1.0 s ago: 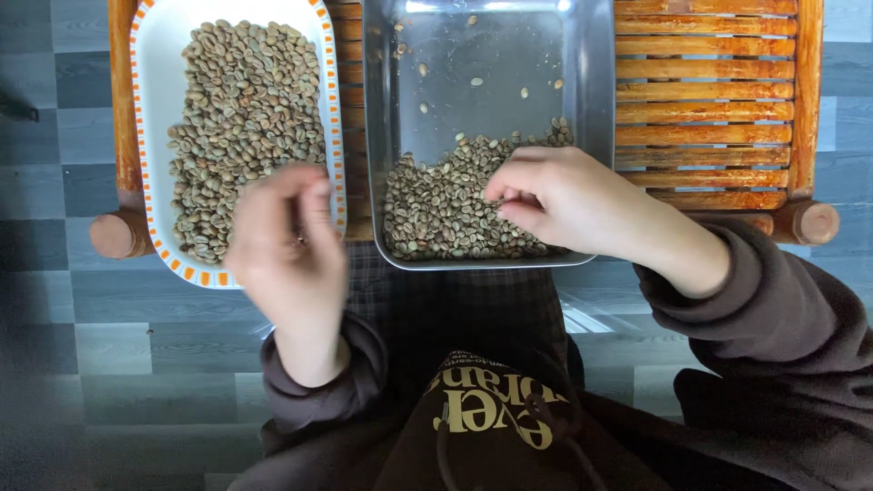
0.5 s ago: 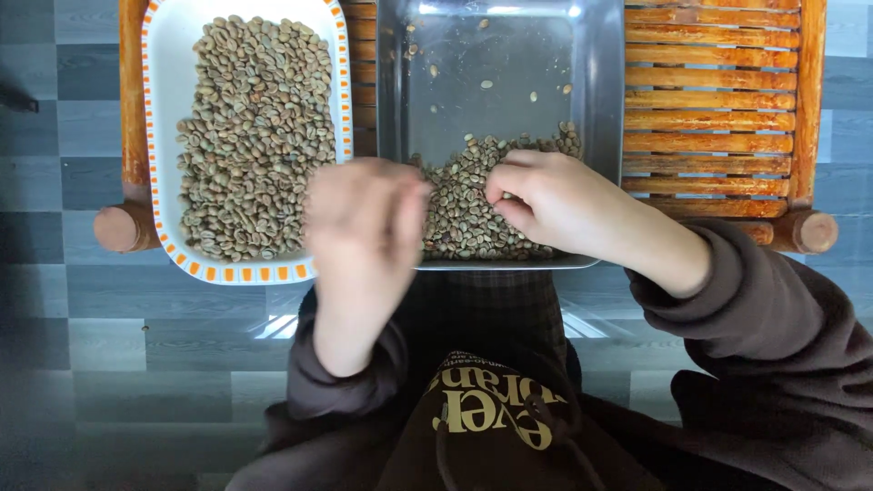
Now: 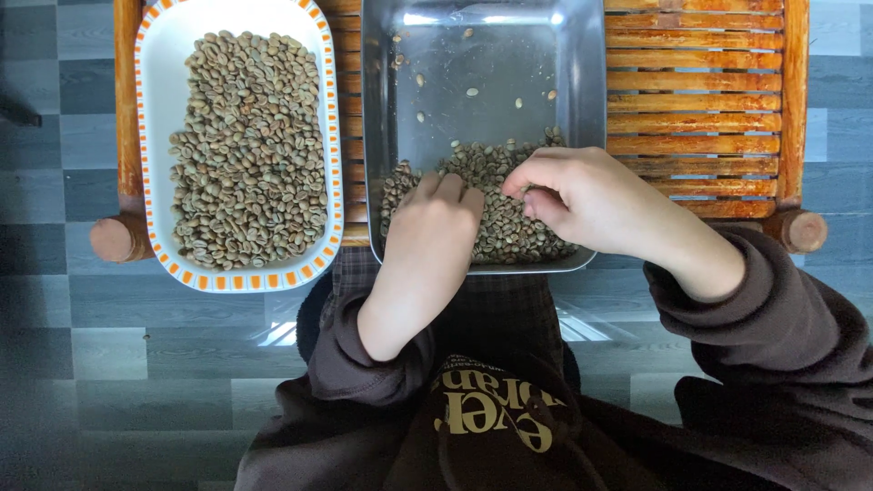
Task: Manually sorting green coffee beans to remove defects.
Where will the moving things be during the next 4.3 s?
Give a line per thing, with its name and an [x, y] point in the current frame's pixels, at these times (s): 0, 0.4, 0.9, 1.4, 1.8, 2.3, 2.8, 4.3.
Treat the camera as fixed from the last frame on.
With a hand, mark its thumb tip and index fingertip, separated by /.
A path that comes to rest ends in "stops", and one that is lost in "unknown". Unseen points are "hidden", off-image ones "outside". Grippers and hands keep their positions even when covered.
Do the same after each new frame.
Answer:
small bunch of green coffee beans: [525, 195] [508, 205] [502, 193] [470, 207] hidden hidden hidden hidden
left hand: [465, 211]/[469, 207] [455, 211]/[464, 214] [455, 201]/[492, 184] [447, 185]/[493, 168] [254, 192]/[257, 166] [274, 194]/[274, 179] [347, 191]/[342, 185] [430, 228]/[434, 206]
right hand: [532, 198]/[517, 200] [520, 200]/[499, 203] [514, 189]/[496, 187] [475, 211]/[464, 188] [528, 151]/[529, 125] [473, 200]/[467, 189] [505, 195]/[490, 182] [481, 230]/[479, 225]

